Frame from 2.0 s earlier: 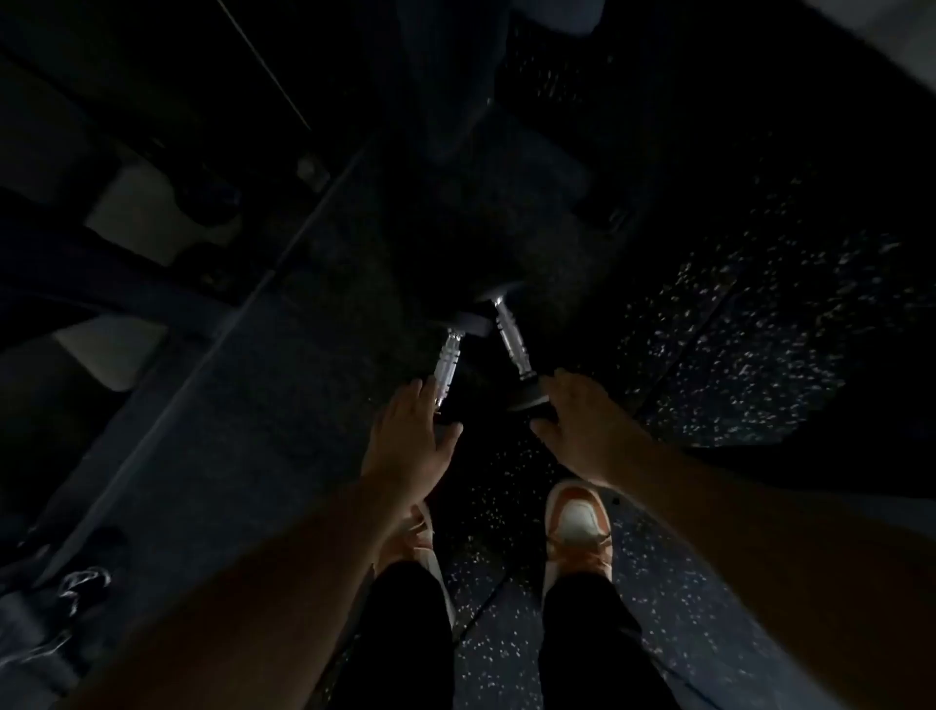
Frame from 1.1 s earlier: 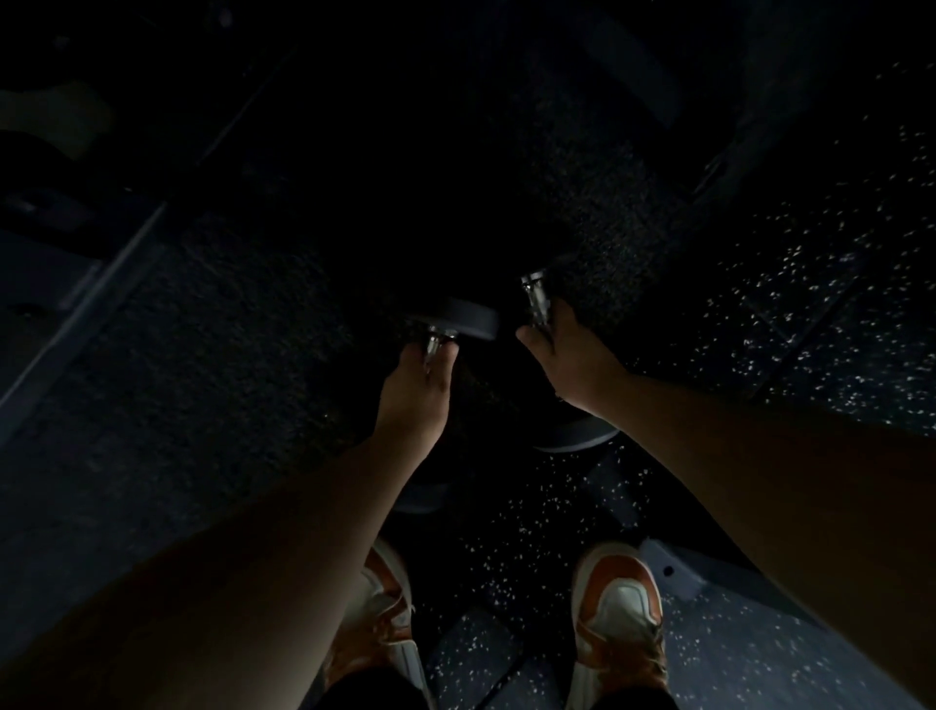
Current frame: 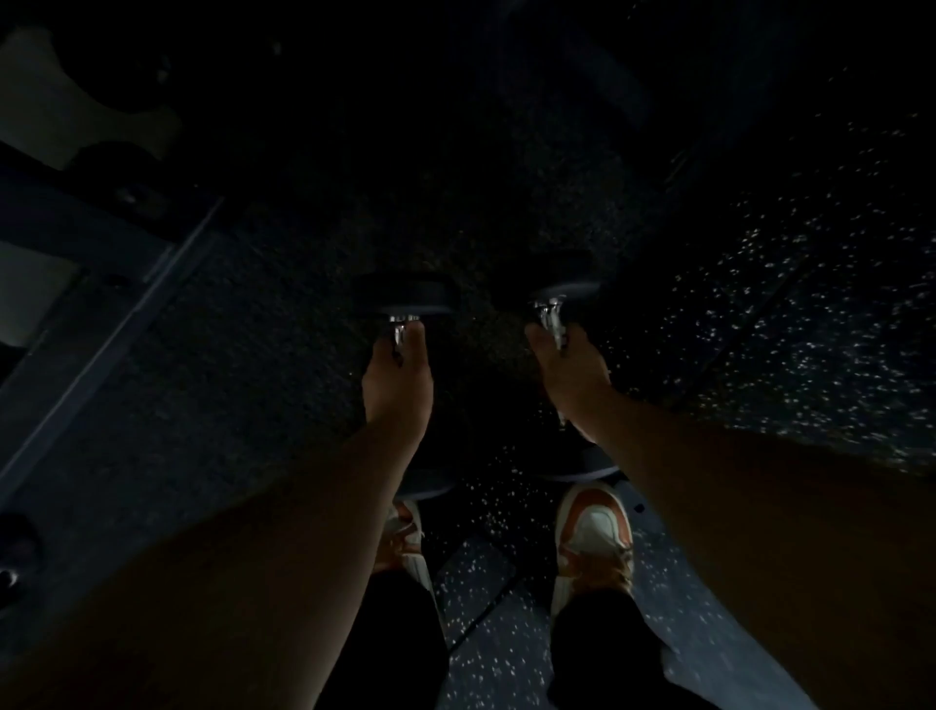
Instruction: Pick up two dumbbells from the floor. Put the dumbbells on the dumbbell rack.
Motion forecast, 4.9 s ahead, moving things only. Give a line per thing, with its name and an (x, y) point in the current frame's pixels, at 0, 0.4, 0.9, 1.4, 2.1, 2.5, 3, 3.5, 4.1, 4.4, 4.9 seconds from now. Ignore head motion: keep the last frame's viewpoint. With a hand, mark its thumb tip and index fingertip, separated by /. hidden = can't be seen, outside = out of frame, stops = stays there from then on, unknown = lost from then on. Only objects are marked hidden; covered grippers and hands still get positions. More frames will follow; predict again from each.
black dumbbell with chrome handle: (405, 381) outside hidden hidden hidden hidden hidden hidden hidden hidden hidden
black dumbbell with chrome handle: (560, 366) (789, 572) hidden hidden hidden hidden hidden hidden hidden hidden hidden
left hand: (416, 319)/(415, 339) (444, 474)/(436, 496) unknown
right hand: (531, 327)/(547, 334) (735, 475)/(723, 484) unknown

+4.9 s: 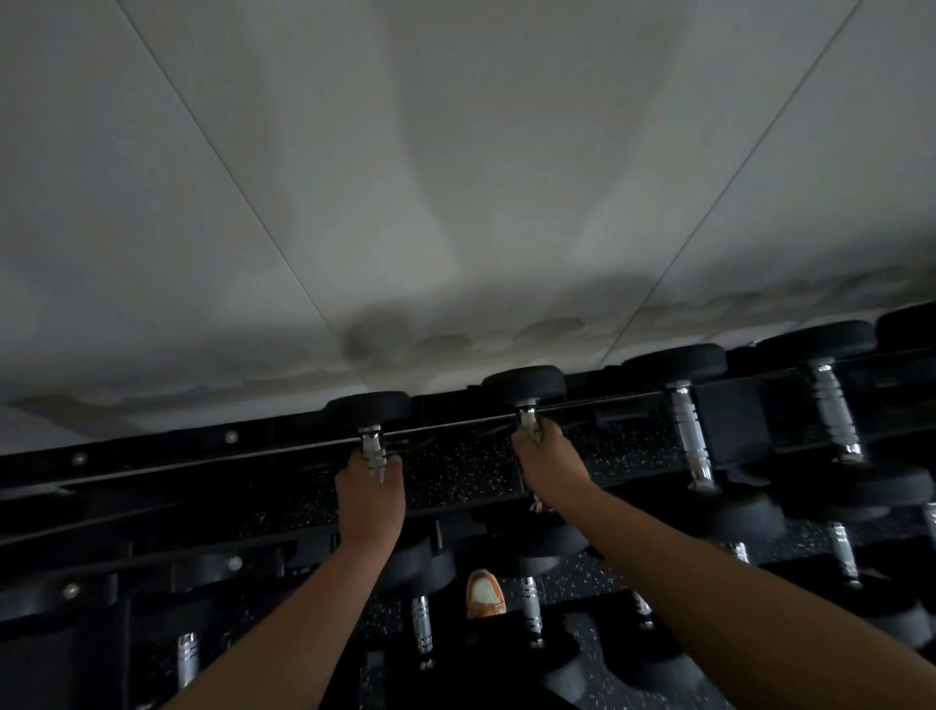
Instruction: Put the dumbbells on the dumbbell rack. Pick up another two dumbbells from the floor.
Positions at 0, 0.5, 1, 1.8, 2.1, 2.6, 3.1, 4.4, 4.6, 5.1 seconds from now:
left hand: (393, 459)/(385, 469) (474, 504)/(457, 486) outside outside outside outside outside outside outside outside
right hand: (517, 431)/(529, 428) (597, 528)/(623, 492) outside outside outside outside outside outside outside outside

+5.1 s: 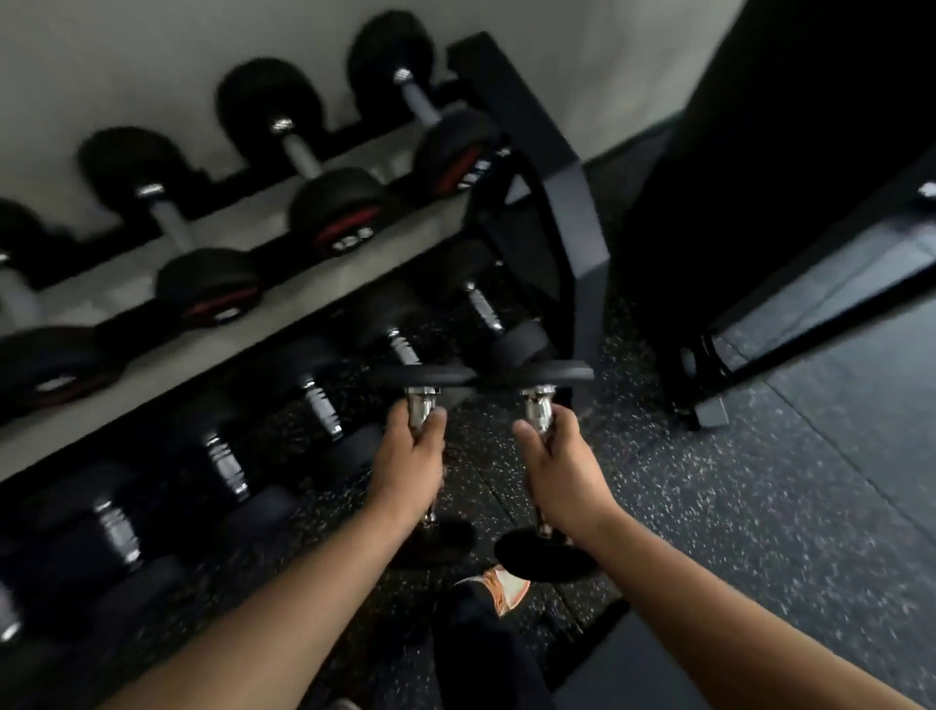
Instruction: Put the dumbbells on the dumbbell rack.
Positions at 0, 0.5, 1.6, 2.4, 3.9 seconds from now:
small thin-plate black dumbbell: (424, 458) outside hidden outside outside
small thin-plate black dumbbell: (543, 463) outside hidden outside outside
left hand: (440, 407)/(437, 410) outside unknown
right hand: (518, 419)/(534, 409) outside unknown

